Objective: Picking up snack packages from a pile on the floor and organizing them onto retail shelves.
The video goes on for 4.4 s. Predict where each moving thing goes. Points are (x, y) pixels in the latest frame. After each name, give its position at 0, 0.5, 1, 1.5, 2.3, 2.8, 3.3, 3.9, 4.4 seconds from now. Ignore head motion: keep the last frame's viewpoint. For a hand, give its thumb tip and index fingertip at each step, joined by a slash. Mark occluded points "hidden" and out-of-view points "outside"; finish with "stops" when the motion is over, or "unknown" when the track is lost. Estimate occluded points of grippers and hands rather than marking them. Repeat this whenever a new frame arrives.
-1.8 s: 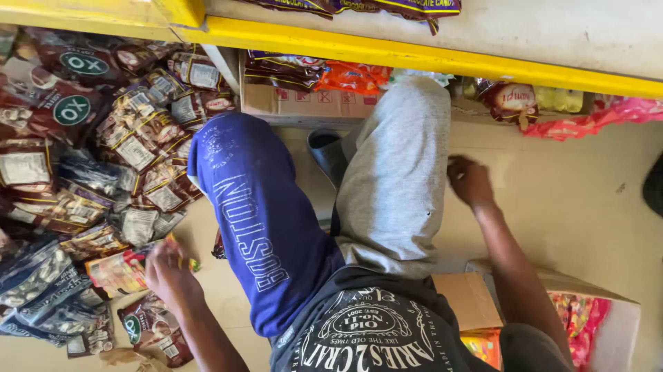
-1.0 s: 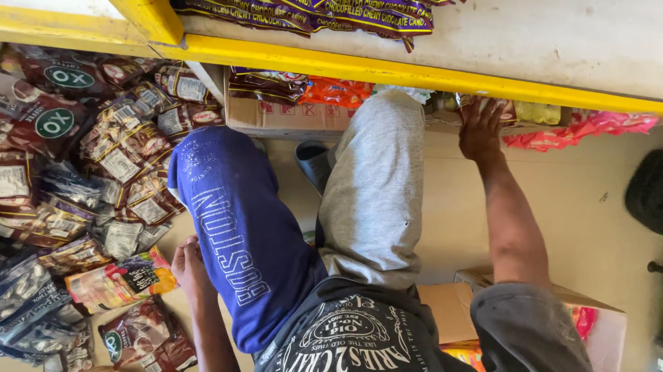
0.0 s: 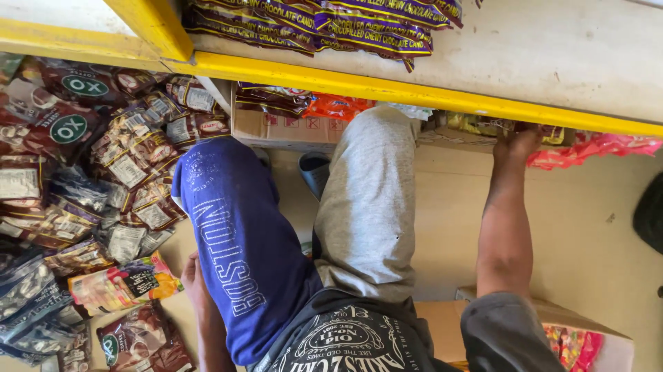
brown Champi candy bag: (510, 128) (486, 127) (477, 116) (461, 117) (464, 101) (478, 101) (474, 119) (346, 72) (290, 52)
right hand: (537, 116)/(538, 107) (510, 92)/(498, 85) (444, 56)/(447, 48) (438, 101)/(457, 85) (488, 79)/(513, 67) (493, 86)/(497, 83) (478, 136)/(488, 113) (364, 53)/(365, 33) (380, 11)/(364, 5)

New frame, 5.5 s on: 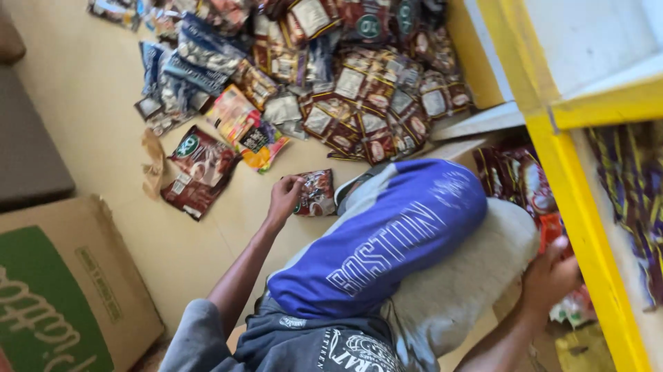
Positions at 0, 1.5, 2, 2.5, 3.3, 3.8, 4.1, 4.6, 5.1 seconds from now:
maroon XO coffee candy bag: (313, 193) (258, 170) (222, 138) stops
brown Champi candy bag: (329, 122) (329, 122) (318, 127) (310, 123) (347, 125) (483, 174) (482, 235) (508, 257) (514, 303)
left hand: (301, 181)/(305, 183) (251, 176)/(236, 161) (298, 144)/(299, 145) (318, 138)/(315, 132) (327, 150)/(335, 137) (356, 188)/(437, 138) (432, 196)/(460, 156) (470, 244)/(479, 216) (493, 291)/(517, 265)
right hand: (561, 241)/(581, 235) (331, 141)/(343, 108) (343, 140)/(354, 133) (326, 99)/(337, 124) (371, 134)/(380, 96) (478, 223)/(504, 195) (570, 316)/(554, 240) (479, 270)/(503, 247) (488, 296)/(513, 281)

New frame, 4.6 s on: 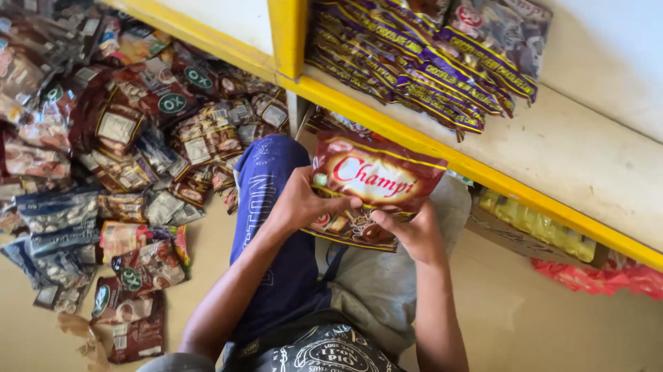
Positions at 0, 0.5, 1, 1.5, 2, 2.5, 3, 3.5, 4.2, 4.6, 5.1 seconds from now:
brown Champi candy bag: (371, 190) (397, 216) (408, 231) (402, 212) (394, 192) (393, 153) (445, 27) outside outside outside outside
left hand: (356, 201)/(352, 178) (392, 220)/(395, 190) (403, 233)/(406, 211) (395, 228)/(400, 190) (389, 210)/(391, 173) (392, 157)/(388, 121) (440, 30)/outside outside outside outside outside
right hand: (376, 213)/(381, 186) (401, 226)/(409, 202) (418, 238)/(428, 214) (400, 241)/(418, 214) (405, 224)/(446, 175) (366, 197)/(413, 147) (427, 126)/(444, 44) (385, 15)/outside (387, 33)/outside (429, 135)/(435, 103) (572, 82)/(589, 68)

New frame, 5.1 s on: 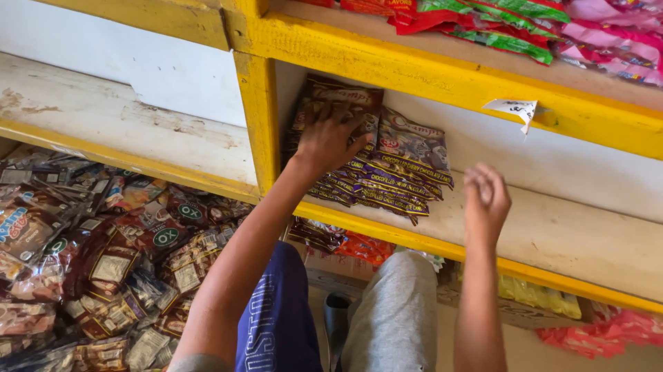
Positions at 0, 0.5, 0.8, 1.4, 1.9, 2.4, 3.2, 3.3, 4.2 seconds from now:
brown Champi candy bag: hidden hidden hidden hidden hidden hidden (208, 315) (208, 315) (232, 298)
left hand: (370, 139)/(366, 115) (368, 135)/(362, 113) (366, 136)/(362, 113) (358, 140)/(351, 111) (339, 192)/(335, 170) (277, 238)/(271, 220) outside outside (238, 302)/(233, 308)
right hand: (463, 180)/(469, 171) (427, 149)/(423, 142) (425, 149)/(420, 144) (443, 144)/(434, 144) (378, 139)/(380, 115) (381, 143)/(382, 130) (247, 247)/(240, 247) (255, 247)/(247, 248) (254, 280)/(250, 284)

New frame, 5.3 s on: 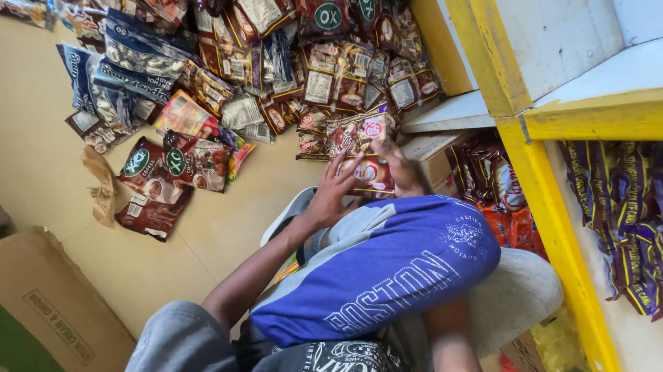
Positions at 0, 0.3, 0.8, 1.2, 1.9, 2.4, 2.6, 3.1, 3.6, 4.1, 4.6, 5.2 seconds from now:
brown Champi candy bag: (360, 153) (364, 143) (398, 154) (393, 193) (453, 200) (480, 213) (471, 225) (466, 222) (466, 218) (473, 227) (477, 249) (486, 262)
left hand: (354, 197)/(362, 171) (338, 147)/(331, 130) (354, 159)/(354, 147) (292, 138)/(353, 83) (421, 237)/(425, 207) (436, 238)/(434, 209) (436, 242)/(433, 203) (431, 241)/(430, 198) (431, 232)/(437, 200) (428, 225)/(436, 199) (426, 235)/(439, 215) (426, 238)/(436, 224)
right hand: (381, 142)/(366, 139) (389, 143)/(378, 132) (448, 166)/(436, 116) (420, 207)/(424, 162) (483, 231)/(476, 195) (472, 254)/(486, 205) (461, 259)/(478, 211) (469, 248)/(476, 221) (482, 241)/(476, 222) (497, 264)/(504, 232) (547, 283)/(536, 258) (547, 306)/(545, 274)

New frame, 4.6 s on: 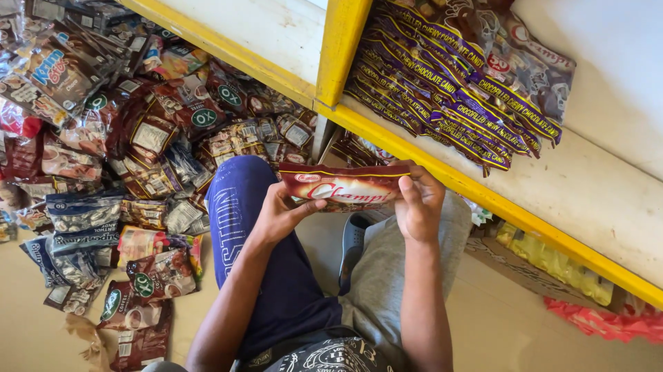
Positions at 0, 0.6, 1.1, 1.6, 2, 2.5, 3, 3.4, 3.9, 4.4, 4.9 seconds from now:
brown Champi candy bag: (344, 188) (345, 191) (345, 197) (345, 197) (351, 195) (339, 184) (418, 183) (450, 173) (444, 183) outside outside
left hand: (323, 204)/(326, 185) (323, 207)/(325, 193) (323, 209)/(325, 190) (325, 211)/(327, 191) (325, 211)/(327, 194) (322, 206)/(322, 192) (375, 209)/(374, 173) (407, 193)/(407, 159) (410, 197)/(417, 154) outside (421, 33)/outside
right hand: (406, 181)/(394, 170) (401, 194)/(392, 175) (380, 206)/(385, 187) (387, 207)/(383, 189) (390, 201)/(388, 193) (375, 207)/(379, 171) (435, 220)/(439, 200) (444, 233)/(496, 192) (447, 228)/(512, 187) (545, 20)/outside (463, 42)/outside

